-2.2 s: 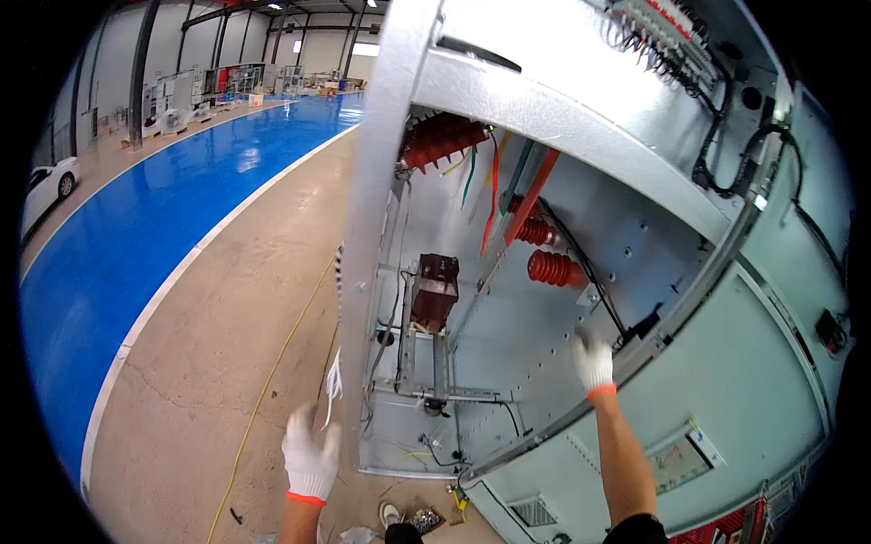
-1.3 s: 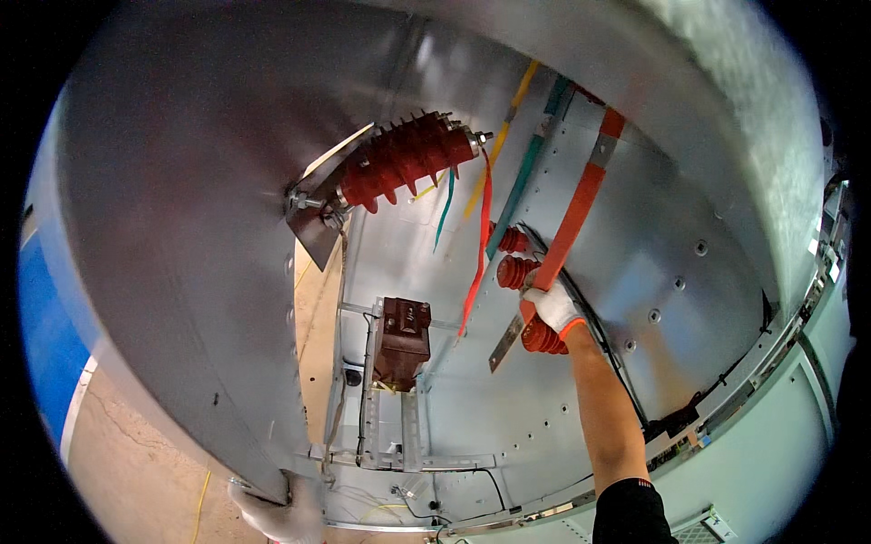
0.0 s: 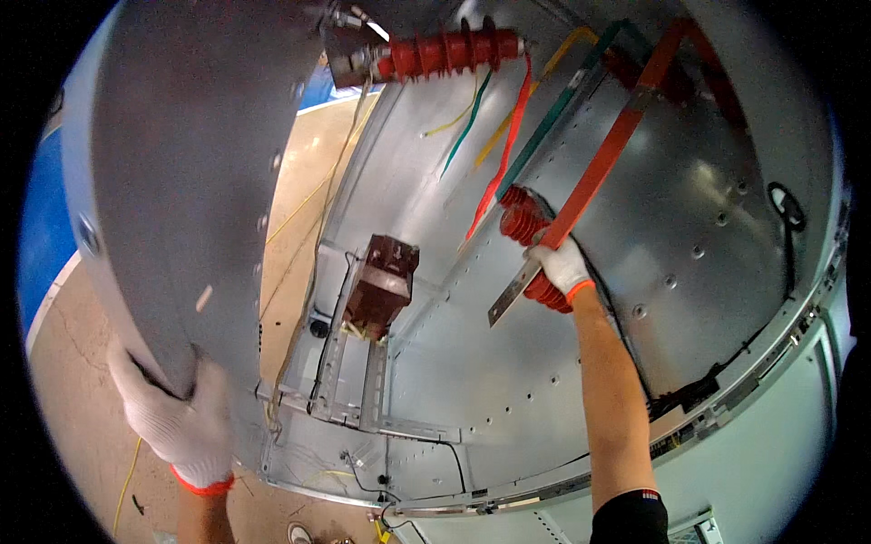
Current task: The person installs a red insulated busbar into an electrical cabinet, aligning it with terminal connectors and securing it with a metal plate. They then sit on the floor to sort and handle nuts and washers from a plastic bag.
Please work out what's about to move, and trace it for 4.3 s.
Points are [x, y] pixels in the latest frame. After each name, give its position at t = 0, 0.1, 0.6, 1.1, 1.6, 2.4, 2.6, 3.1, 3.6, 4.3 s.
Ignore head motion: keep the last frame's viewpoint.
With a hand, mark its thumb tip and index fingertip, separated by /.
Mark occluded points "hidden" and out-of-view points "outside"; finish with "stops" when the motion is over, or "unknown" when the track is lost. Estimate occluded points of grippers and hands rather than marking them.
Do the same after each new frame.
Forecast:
red insulated busbar: [604, 160] [594, 160] [605, 166] [593, 177] [578, 191] [594, 167] [597, 170] [614, 160] [614, 168] [609, 172]
left hand: [193, 361]/[137, 326] [149, 356]/[103, 325] [141, 362]/[94, 342] [479, 374]/[448, 326] [516, 323]/[507, 306] [519, 320]/[514, 305] [520, 321]/[516, 310] [511, 325]/[505, 312] [508, 327]/[502, 316] [490, 322]/[484, 317]
right hand: [532, 251]/[533, 246] [526, 243]/[526, 240] [536, 242]/[533, 242] [534, 245]/[533, 240] [542, 250]/[543, 240] [552, 241]/[557, 234] [552, 245]/[557, 237] [540, 248]/[544, 243] [538, 251]/[543, 246] [523, 256]/[524, 251]

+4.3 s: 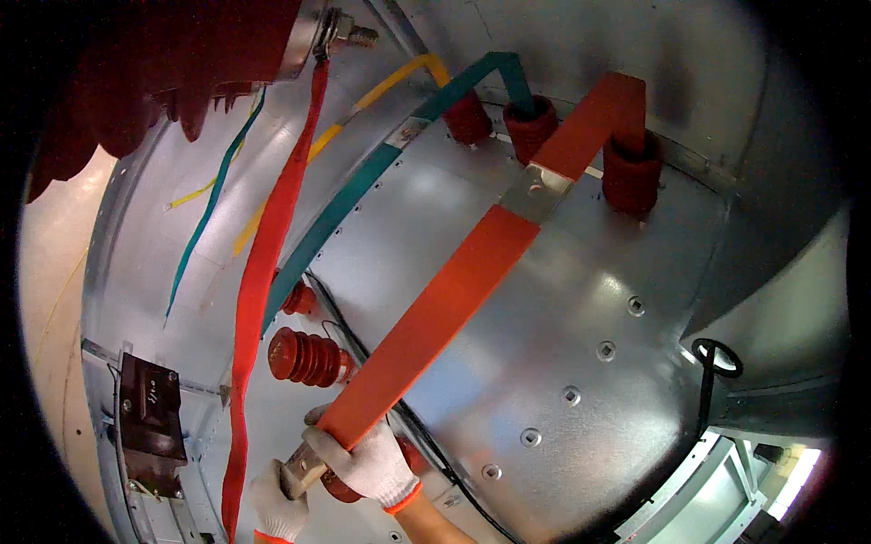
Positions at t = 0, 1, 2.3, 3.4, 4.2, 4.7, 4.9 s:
red insulated busbar: [446, 302] [464, 315] [446, 312] [471, 320] [450, 312] [459, 318] [466, 318]
left hand: [294, 483]/[285, 478] [295, 475]/[289, 477] [302, 491]/[289, 484] [312, 488]/[301, 483] [299, 497]/[288, 488] [305, 497]/[293, 488] [304, 490]/[292, 485]
right hand: [315, 436]/[314, 420] [334, 443]/[322, 415] [330, 446]/[322, 428] [350, 449]/[337, 424] [330, 449]/[324, 425] [337, 441]/[327, 425] [336, 437]/[330, 426]

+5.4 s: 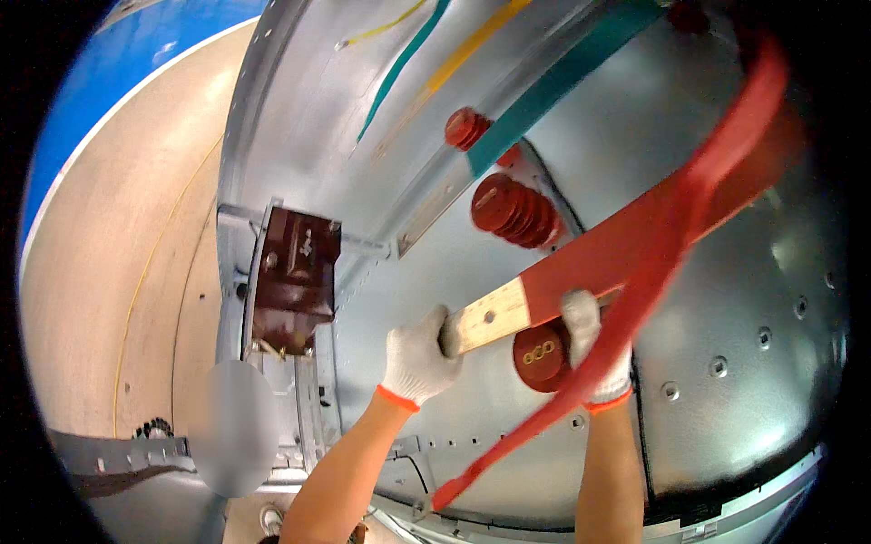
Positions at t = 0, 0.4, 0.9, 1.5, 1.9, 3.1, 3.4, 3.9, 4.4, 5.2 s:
red insulated busbar: [674, 218] [680, 224] [685, 223] [691, 228] [699, 228] [716, 245] [690, 256] [719, 211] [704, 211] [701, 211]
left hand: [455, 330]/[449, 331] [464, 344]/[461, 332] [473, 342]/[471, 328] [483, 345]/[479, 332] [482, 345]/[480, 339] [512, 379]/[500, 358] [439, 352]/[459, 347] [472, 335]/[470, 353] [467, 333]/[464, 348] [461, 332]/[461, 350]
right hand: [563, 295]/[556, 289] [607, 280]/[606, 279] [623, 277]/[617, 292] [613, 278]/[607, 285] [615, 283]/[621, 281] [593, 311]/[596, 281] [590, 309]/[596, 283] [564, 318]/[560, 307] [558, 315]/[555, 300] [555, 318]/[551, 304]

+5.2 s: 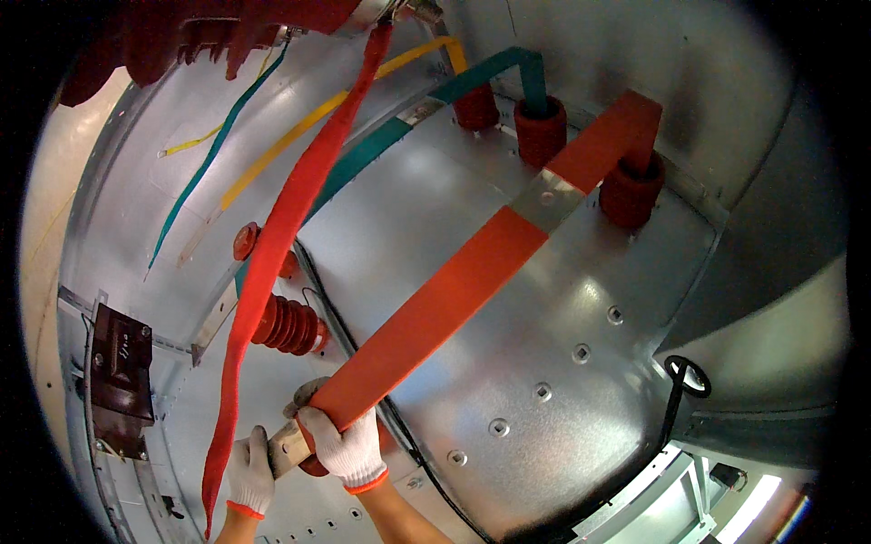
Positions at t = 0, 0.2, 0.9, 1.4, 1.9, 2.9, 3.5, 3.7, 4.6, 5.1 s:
red insulated busbar: [449, 296] [450, 296] [450, 304] [464, 295] [468, 296] [459, 305] [462, 305] [458, 302] [433, 302] [439, 295]
left hand: [251, 430]/[257, 446] [251, 429]/[259, 447] [255, 435]/[259, 445] [228, 440]/[241, 434] [248, 427]/[263, 446] [268, 436]/[263, 440] [272, 437]/[270, 448] [264, 431]/[267, 455] [249, 438]/[239, 426] [253, 431]/[250, 446]
right hand: [310, 410]/[304, 399] [309, 414]/[304, 403] [313, 419]/[308, 407] [321, 404]/[322, 388] [323, 408]/[326, 388] [324, 410]/[326, 390] [325, 413]/[325, 396] [318, 410]/[313, 402] [335, 404]/[324, 399] [306, 410]/[305, 405]

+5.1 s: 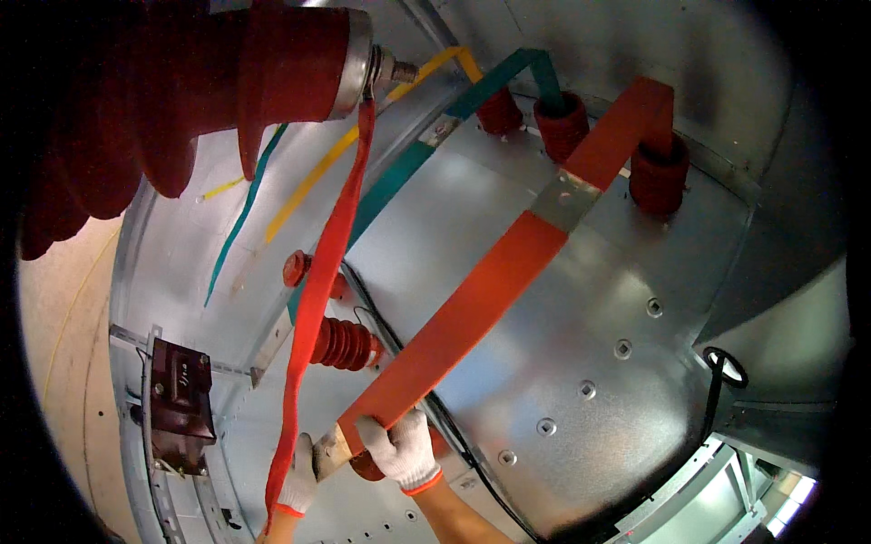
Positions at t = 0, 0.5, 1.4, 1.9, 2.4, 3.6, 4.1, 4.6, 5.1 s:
red insulated busbar: [479, 302] [478, 306] [482, 294] [510, 294] [540, 290] [518, 286] [478, 313] [478, 308] [471, 311]
red flexible lead strap: [313, 299] [313, 299] [317, 279] [389, 233] [407, 270] [381, 283] [360, 253] [364, 215] [360, 304]
left hand: [308, 442]/[306, 456] [318, 447]/[312, 452] [372, 372]/[371, 379] [500, 213]/[497, 211] [534, 222]/[530, 221] [516, 231]/[507, 232] [391, 275]/[373, 243] [357, 252]/[343, 251] [402, 363]/[370, 389]
right hand: [357, 420]/[357, 416] [366, 419]/[359, 415] [363, 415]/[355, 404] [361, 427]/[362, 419] [365, 444]/[375, 414] [357, 438]/[362, 407] [364, 417]/[358, 417] [367, 413]/[357, 414] [368, 411]/[359, 400]

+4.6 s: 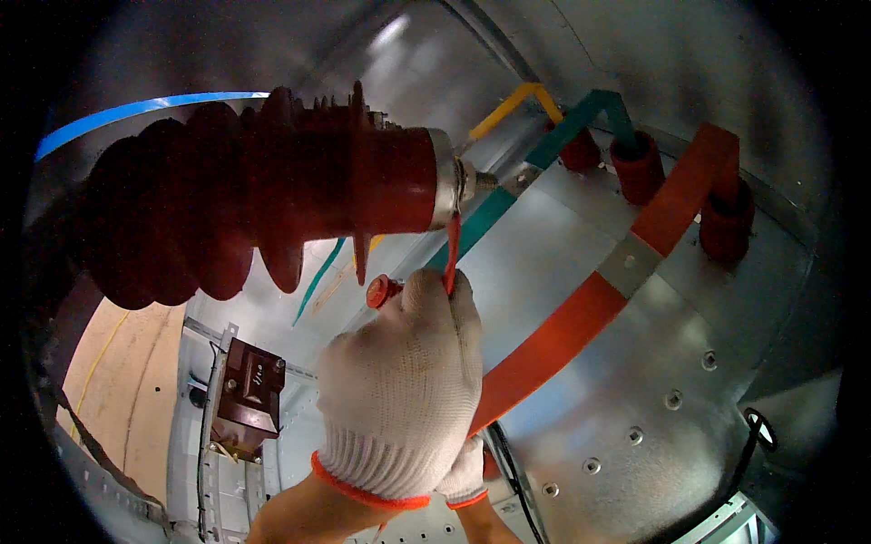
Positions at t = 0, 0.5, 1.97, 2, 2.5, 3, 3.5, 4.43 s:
red insulated busbar: [547, 348] [541, 350] [544, 357] [544, 358] [583, 330] [578, 323] [585, 326] [582, 335]
red flexible lead strap: [450, 272] [441, 346] [427, 347] [427, 346] [460, 342] [467, 345] stops
left hand: [443, 310]/[431, 305] [471, 400]/[440, 416] [515, 308]/[537, 294] [517, 306]/[537, 289] [573, 298]/[590, 274] [560, 314]/[584, 290] [565, 310]/[586, 285] [584, 309]/[579, 288]
right hand: [431, 432]/[422, 432] [432, 431]/[426, 420] [415, 447]/[417, 435] stops

